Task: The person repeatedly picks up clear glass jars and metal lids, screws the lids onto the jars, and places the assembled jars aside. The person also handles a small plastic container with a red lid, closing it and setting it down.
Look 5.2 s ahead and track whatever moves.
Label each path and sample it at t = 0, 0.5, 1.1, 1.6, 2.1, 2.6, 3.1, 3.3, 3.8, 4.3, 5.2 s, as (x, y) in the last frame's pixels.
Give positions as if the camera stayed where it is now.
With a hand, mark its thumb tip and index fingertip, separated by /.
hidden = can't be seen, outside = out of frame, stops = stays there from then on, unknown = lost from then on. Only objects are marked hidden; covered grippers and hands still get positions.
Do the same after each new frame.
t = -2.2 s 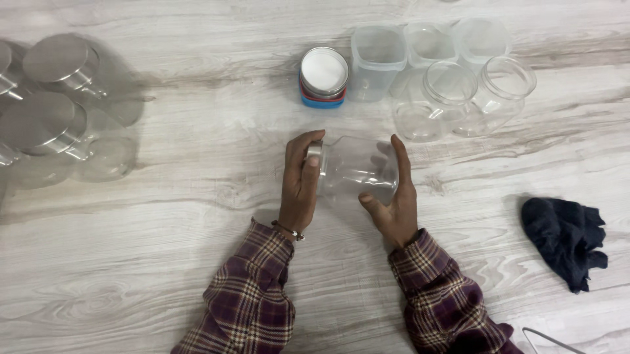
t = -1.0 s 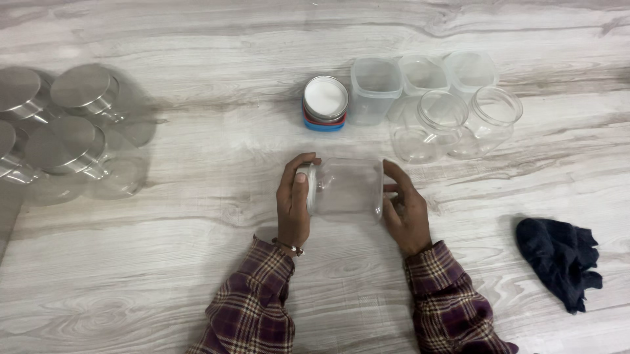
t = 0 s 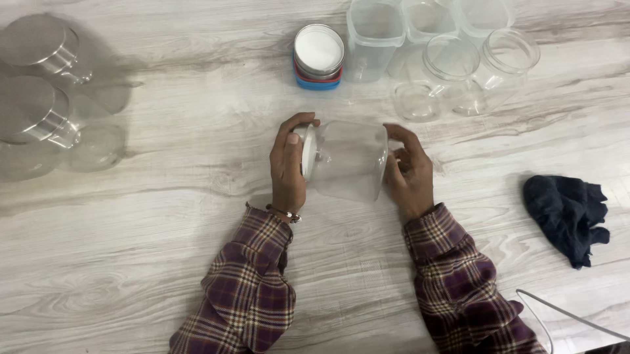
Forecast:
clear glass jar: (348, 160) (342, 151) (348, 156) (352, 148) (352, 152) (323, 126) (152, 71) (166, 66) (144, 64) stops
round metal lid: (307, 153) (303, 150) (306, 151) (307, 147) (308, 148) (286, 133) (122, 39) (139, 42) (127, 37) (115, 32) (115, 32)
left hand: (293, 135)/(310, 116) (287, 131)/(307, 115) (292, 132)/(313, 118) (301, 135)/(313, 115) (315, 142)/(308, 114) (327, 146)/(290, 119) (179, 106)/(100, 72) (172, 109)/(132, 68) (208, 110)/(169, 75) (275, 120)/(257, 100) (309, 72)/(324, 46)
right hand: (386, 149)/(388, 135) (381, 150)/(378, 151) (383, 148)/(386, 123) (383, 150)/(379, 129) (382, 148)/(380, 123) (376, 153)/(371, 138) (368, 157)/(363, 150) (368, 157)/(362, 150) (364, 160)/(359, 150) (308, 196)/(307, 170) (339, 145)/(342, 136)

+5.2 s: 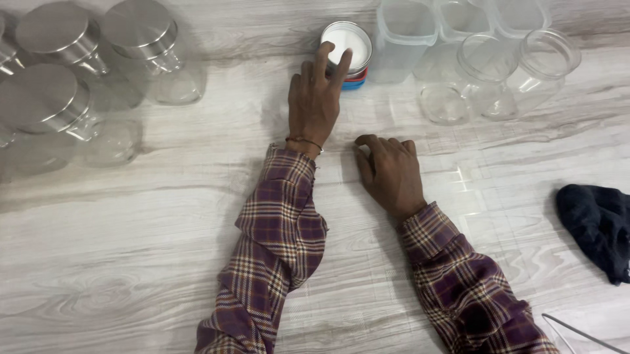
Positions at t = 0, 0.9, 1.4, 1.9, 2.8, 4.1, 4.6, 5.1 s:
clear glass jar: (467, 81) (467, 81) (467, 81) (394, 114) (354, 141) (324, 162) (330, 173) (321, 166)
round metal lid: (345, 46) (345, 74) (297, 140) (299, 151) (306, 156) (278, 153) (282, 164) (277, 162)
left hand: (328, 78)/(344, 52) (345, 101)/(333, 84) (275, 142)/(284, 143) (262, 141)/(283, 144) (296, 145)/(294, 124) (258, 137)/(280, 115) (273, 149)/(284, 114) (258, 144)/(277, 118)
right hand: (357, 152)/(360, 143) (428, 121)/(474, 104) (487, 125)/(480, 113) (381, 142)/(449, 97) (351, 177)/(349, 138) (368, 178)/(359, 130) (368, 163)/(365, 140) (344, 214)/(365, 123)

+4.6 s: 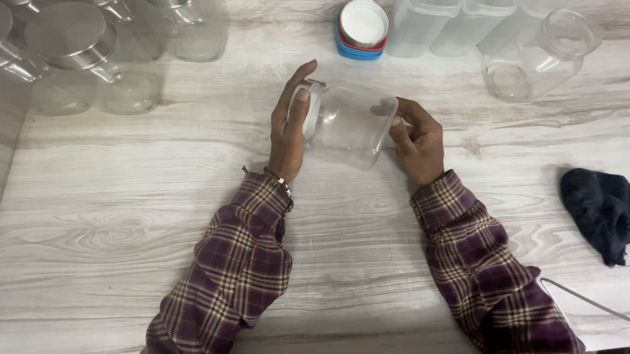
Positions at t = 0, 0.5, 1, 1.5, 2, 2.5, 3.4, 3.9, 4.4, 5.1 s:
clear glass jar: (352, 124) (345, 114) (346, 118) (347, 119) (345, 116) (337, 112) (339, 120) (343, 126) (263, 86) (176, 70)
round metal lid: (309, 110) (304, 109) (305, 107) (305, 105) (304, 107) (295, 104) (298, 105) (305, 108) (225, 88) (153, 32)
left hand: (303, 92)/(312, 64) (288, 87)/(305, 69) (284, 79)/(312, 67) (285, 86)/(309, 65) (284, 82)/(312, 67) (267, 78)/(302, 66) (280, 83)/(308, 68) (295, 86)/(312, 68) (257, 88)/(217, 61) (207, 99)/(160, 47)
right hand: (390, 117)/(387, 98) (365, 161)/(391, 76) (348, 156)/(387, 90) (388, 123)/(393, 82) (382, 126)/(397, 91) (391, 129)/(401, 103) (397, 114)/(387, 121) (379, 125)/(381, 95) (366, 128)/(375, 93) (355, 137)/(353, 121)

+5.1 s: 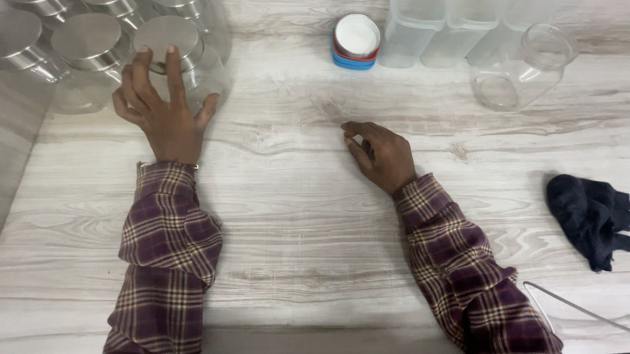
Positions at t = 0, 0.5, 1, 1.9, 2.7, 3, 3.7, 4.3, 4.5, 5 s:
clear glass jar: (522, 69) (522, 69) (522, 69) (522, 69) (436, 92) (367, 121) (361, 126) (372, 120) (366, 120) (369, 116)
round metal lid: (356, 34) (356, 34) (356, 34) (370, 42) (321, 107) (307, 123) (316, 131) (332, 110) (327, 111) (323, 109)
left hand: (214, 105)/(172, 58) (247, 86)/(215, 43) (354, 71)/(355, 39) (368, 55)/(360, 53) (281, 93)/(303, 92) (278, 87)/(306, 98) (299, 85)/(315, 101) (340, 108)/(335, 78) (328, 98)/(331, 83) (320, 94)/(325, 79)
right hand: (348, 142)/(345, 127) (344, 142)/(344, 131) (345, 143)/(345, 134) (539, 83)/(587, 83) (408, 116)/(484, 74) (349, 153)/(383, 104) (349, 160)/(357, 115) (347, 151)/(389, 101) (343, 154)/(395, 99) (359, 159)/(413, 93)

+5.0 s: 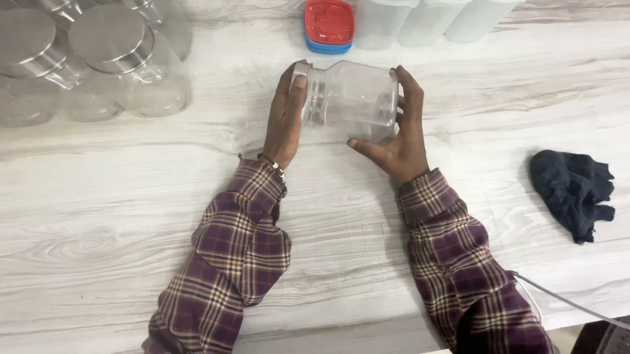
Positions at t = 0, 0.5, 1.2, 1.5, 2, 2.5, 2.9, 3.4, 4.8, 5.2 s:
clear glass jar: (354, 99) (355, 103) (340, 113) (345, 104) (339, 106) (337, 110) (334, 101) (334, 101) (217, 32) (208, 12)
round metal lid: (303, 94) (311, 94) (301, 95) (301, 95) (296, 93) (298, 95) (294, 92) (294, 95) (208, 21) outside
left hand: (299, 78)/(303, 60) (297, 82)/(312, 63) (287, 74)/(309, 61) (288, 79)/(309, 60) (270, 72)/(300, 54) (276, 71)/(307, 60) (270, 69)/(301, 57) (273, 72)/(301, 60) (257, 35)/(227, 2) (243, 22)/outside
right hand: (347, 146)/(400, 71) (342, 146)/(400, 70) (387, 110)/(376, 108) (382, 111)/(375, 132) (384, 110)/(377, 119) (388, 102)/(376, 109) (372, 110)/(368, 114) (372, 110)/(370, 103) (365, 112)/(364, 102) (361, 114)/(359, 106)

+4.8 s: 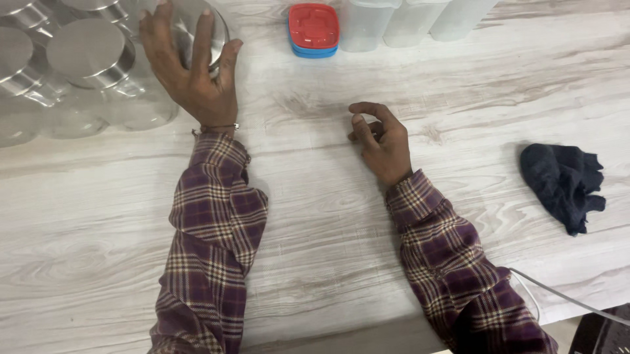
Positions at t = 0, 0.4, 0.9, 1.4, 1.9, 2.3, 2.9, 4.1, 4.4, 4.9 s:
clear glass jar: (203, 46) (194, 26) (195, 37) stops
round metal lid: (193, 35) (174, 8) (173, 6) (172, 5) (172, 5) (172, 5) (172, 5) (172, 5) hidden hidden
red plastic lid: (314, 26) (314, 26) (314, 26) (314, 26) (320, 30) (391, 82) (406, 78) (410, 90) (389, 89) (370, 104)
translucent plastic container: (367, 22) (367, 22) (367, 22) (367, 22) (367, 22) (367, 22) (367, 22) (325, 97) (324, 87) (328, 103)
left hand: (243, 48)/(212, 17) (230, 35)/outside (215, 36)/(239, 10) (310, 50)/(312, 42) (323, 52)/(313, 43) (372, 81)/(359, 67) (368, 32)/outside (354, 128)/(309, 68) (352, 121)/(293, 52) (349, 141)/(346, 77)
right hand: (354, 120)/(353, 110) (350, 122)/(348, 114) (351, 120)/(349, 114) (347, 116)/(344, 116) (350, 116)/(350, 110) (368, 103)/(409, 72) (394, 89)/(398, 86) (427, 94)/(416, 86) (413, 86)/(387, 88) (385, 95)/(366, 82)

